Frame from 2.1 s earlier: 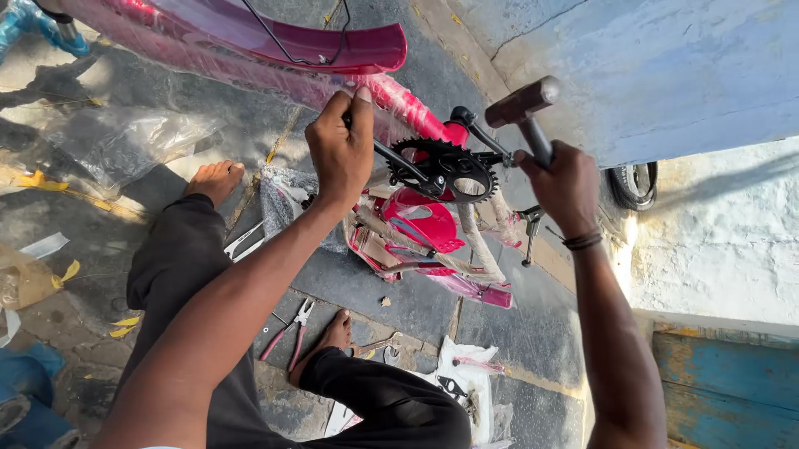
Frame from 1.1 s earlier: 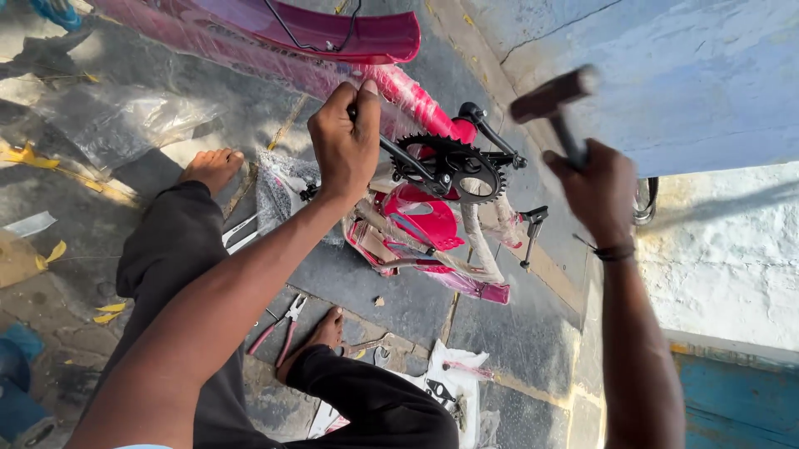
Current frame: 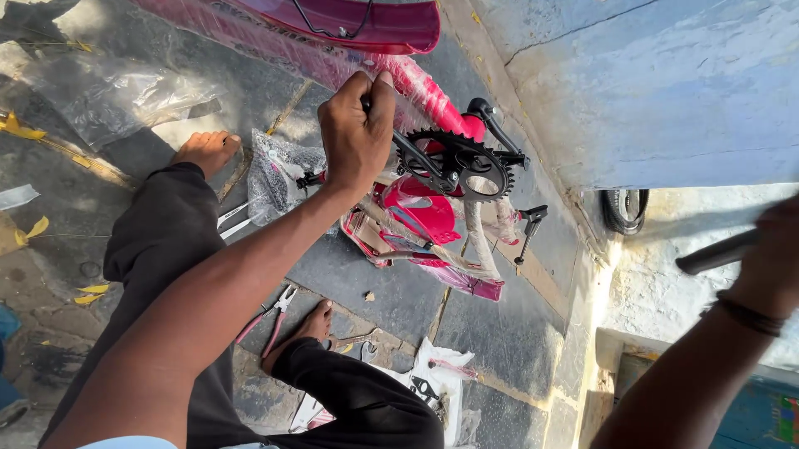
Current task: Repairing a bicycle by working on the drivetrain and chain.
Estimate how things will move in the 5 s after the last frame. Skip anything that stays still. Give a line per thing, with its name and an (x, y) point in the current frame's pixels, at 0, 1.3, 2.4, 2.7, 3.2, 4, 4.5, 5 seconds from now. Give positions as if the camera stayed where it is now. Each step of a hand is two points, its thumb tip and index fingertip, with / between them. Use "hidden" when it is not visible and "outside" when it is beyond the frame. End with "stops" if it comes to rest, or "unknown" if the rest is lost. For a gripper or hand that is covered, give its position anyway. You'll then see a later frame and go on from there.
steel hammer: (737, 248) (546, 122) (244, 376) stops
black crankset with chainring: (454, 165) (459, 159) (443, 126) (457, 130) (446, 161) (445, 174) (448, 174) (475, 152)
small metal nut: hidden hidden hidden hidden (486, 253) (480, 121) (479, 116) (463, 203)
left hand: (386, 77)/(373, 114) (394, 74)/(382, 110) (349, 156)/(379, 190) (369, 169)/(393, 205) (365, 178)/(379, 200) (390, 195)/(392, 211) (391, 189)/(392, 200) (413, 169)/(405, 174)
right hand: (674, 180)/(681, 190) (570, 162)/(580, 163) (346, 259)/(355, 256) (384, 233)/(389, 223) (498, 246)/(498, 248) (483, 121)/(487, 113) (484, 119)/(484, 113) (581, 174)/(576, 180)

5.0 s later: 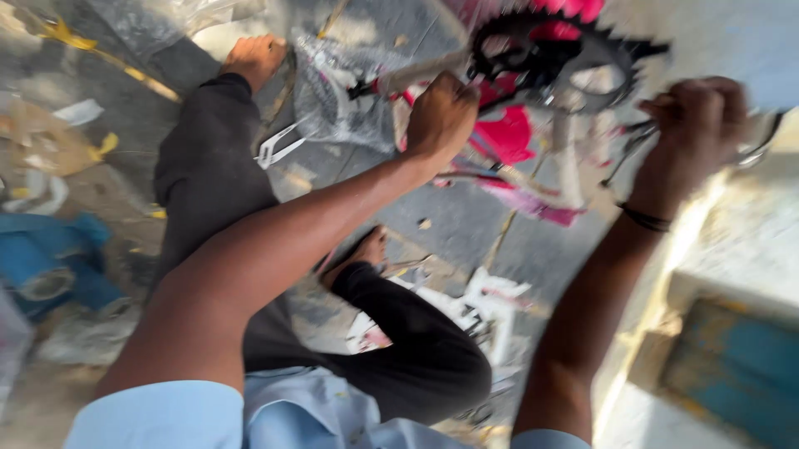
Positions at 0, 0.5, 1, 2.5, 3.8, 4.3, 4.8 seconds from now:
steel hammer: (284, 286) (284, 286) (284, 286) (533, 287) (436, 261) stops
black crankset with chainring: (553, 62) hidden hidden hidden hidden outside (556, 93)
small metal nut: (526, 135) (507, 198) (494, 237) hidden hidden (630, 282) outside
right hand: (696, 87)/(687, 95) (477, 250)/(478, 248) (494, 239)/(502, 238) (496, 294)/(478, 300) (497, 241)/(505, 230) (630, 281)/(633, 279) (671, 5)/outside

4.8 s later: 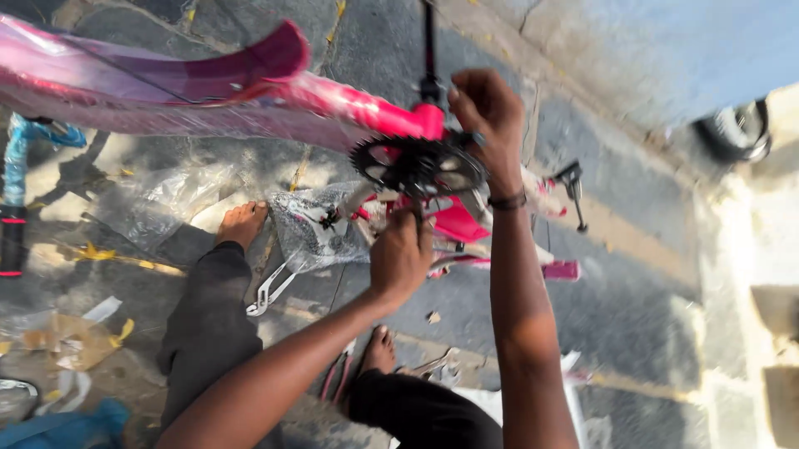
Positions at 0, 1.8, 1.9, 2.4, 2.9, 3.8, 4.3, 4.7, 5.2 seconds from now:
pink-handled pliers: (342, 365) (342, 365) (349, 321) (441, 300) (475, 83) (468, 97) (465, 79) (470, 100) (473, 82)
black crankset with chainring: (418, 166) hidden hidden (415, 137) (417, 138) stops
left hand: (430, 221)/(419, 219) (397, 199)/(396, 204) (400, 193)/(397, 201) (408, 182)/(389, 174) (414, 189)/(401, 185) stops
right hand: (456, 94)/(458, 86) (374, 287)/(382, 285) (338, 329)/(361, 322) (427, 325)/(436, 311) (509, 117)/(512, 97) (499, 133)/(505, 150) (500, 112)/(506, 92) (505, 126)/(515, 130) (503, 113)/(512, 98)

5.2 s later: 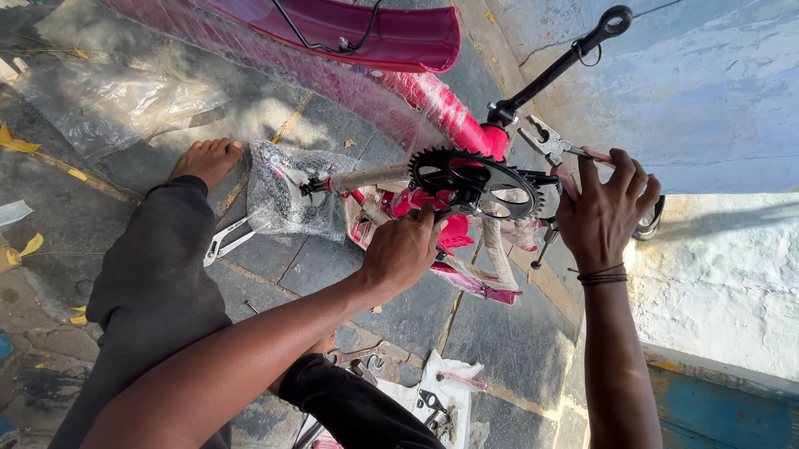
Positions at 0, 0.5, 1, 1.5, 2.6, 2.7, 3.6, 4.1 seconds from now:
pink-handled pliers: (561, 150) (553, 158) (560, 150) (554, 145) (555, 156) (569, 162) (434, 333) (405, 316)
left hand: (439, 226)/(427, 217) (440, 229)/(427, 215) (440, 227)/(426, 215) (440, 229)/(428, 214) (437, 225)/(424, 218) (433, 224)/(420, 216) (397, 281)/(390, 290) (305, 342)/(315, 321)
right hand: (565, 176)/(582, 162) (571, 168)/(578, 176) (562, 180)/(575, 167) (569, 173)/(579, 158) (562, 190)/(557, 205) (570, 193)/(580, 213) (427, 341)/(427, 341) (406, 316)/(414, 317)

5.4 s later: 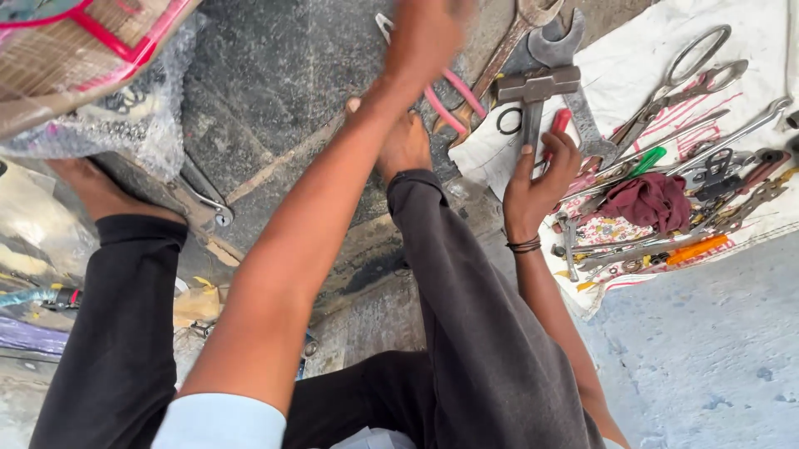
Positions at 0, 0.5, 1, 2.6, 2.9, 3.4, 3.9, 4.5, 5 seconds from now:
steel hammer: (532, 116) (531, 114) (530, 123) (522, 133) (522, 133) hidden hidden hidden hidden
right hand: (529, 149)/(545, 138) (525, 153)/(545, 143) (512, 178)/(525, 183) (523, 147)/(541, 138) (443, 29)/outside (444, 53)/(459, 42) unknown

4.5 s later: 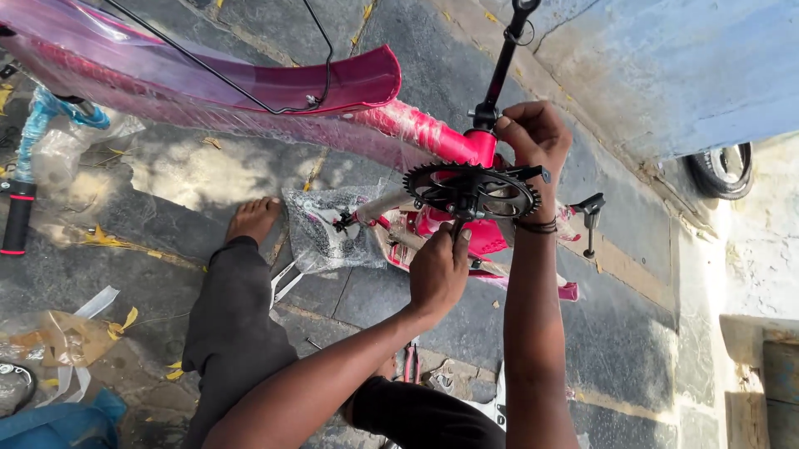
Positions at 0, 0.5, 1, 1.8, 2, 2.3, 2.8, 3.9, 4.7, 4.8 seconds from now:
pink-handled pliers: (411, 359) (411, 359) (411, 359) (411, 359) (411, 359) (411, 359) (415, 344) (508, 117) stops
black crankset with chainring: (471, 191) (471, 191) (471, 192) (463, 198) (443, 203) (441, 185) (437, 154) (443, 156) stops
left hand: (468, 234)/(457, 241) (465, 233)/(457, 243) (465, 235)/(454, 241) (457, 238)/(446, 244) (448, 223)/(439, 228) (447, 225)/(443, 228) (444, 195)/(439, 210) (440, 199)/(434, 218) stops
right hand: (505, 119)/(509, 116) (499, 121)/(506, 111) (498, 121)/(503, 117) (542, 137)/(526, 152) (570, 260)/(555, 260) (405, 345)/(419, 341) (411, 355)/(417, 356) (528, 134)/(526, 121) (538, 127)/(542, 112) (534, 124)/(541, 114)

